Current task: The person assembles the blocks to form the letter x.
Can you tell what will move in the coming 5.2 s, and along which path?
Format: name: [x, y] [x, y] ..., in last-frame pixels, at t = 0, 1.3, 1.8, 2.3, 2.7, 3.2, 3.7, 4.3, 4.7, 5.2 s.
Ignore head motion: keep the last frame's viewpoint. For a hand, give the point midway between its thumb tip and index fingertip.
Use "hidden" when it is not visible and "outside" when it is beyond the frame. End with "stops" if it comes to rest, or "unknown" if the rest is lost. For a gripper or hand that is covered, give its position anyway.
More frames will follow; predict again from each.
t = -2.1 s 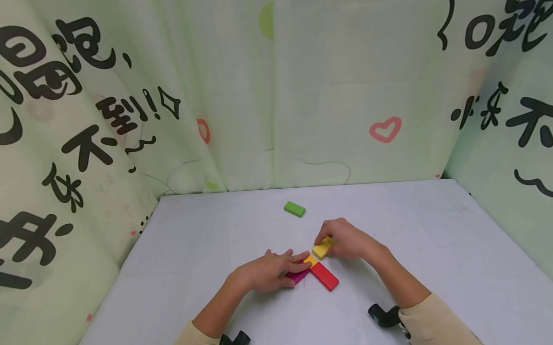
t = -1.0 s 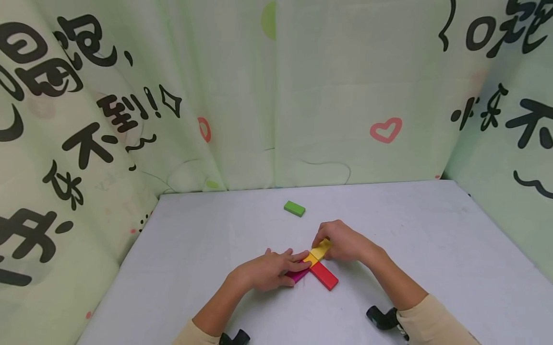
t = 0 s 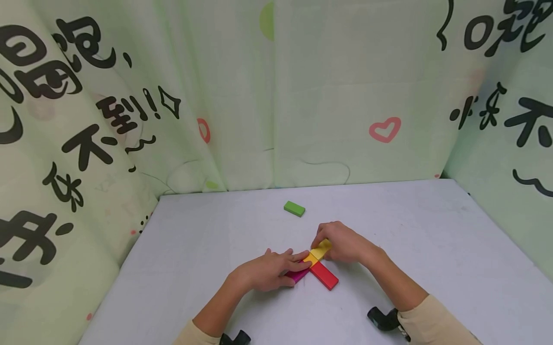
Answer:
right hand: [324, 253] [328, 254] [326, 265] stops

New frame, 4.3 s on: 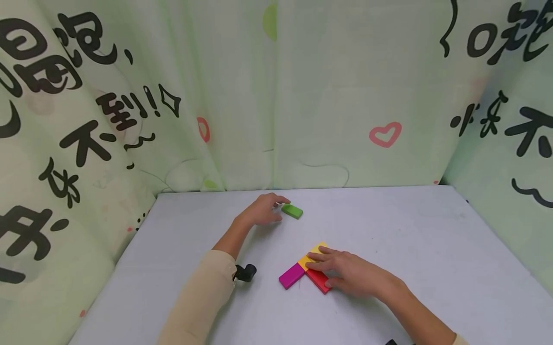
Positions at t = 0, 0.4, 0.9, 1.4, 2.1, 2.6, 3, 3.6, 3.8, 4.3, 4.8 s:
green rectangular block: [292, 211] [292, 211] [293, 211] [293, 211] [293, 212] [290, 215] [286, 218] [285, 230] [286, 234] [290, 243] [293, 249]
left hand: [293, 210] [298, 208] [301, 210] [302, 212] [302, 213] [299, 216] [296, 220] [295, 231] [296, 235] [300, 244] [303, 249]

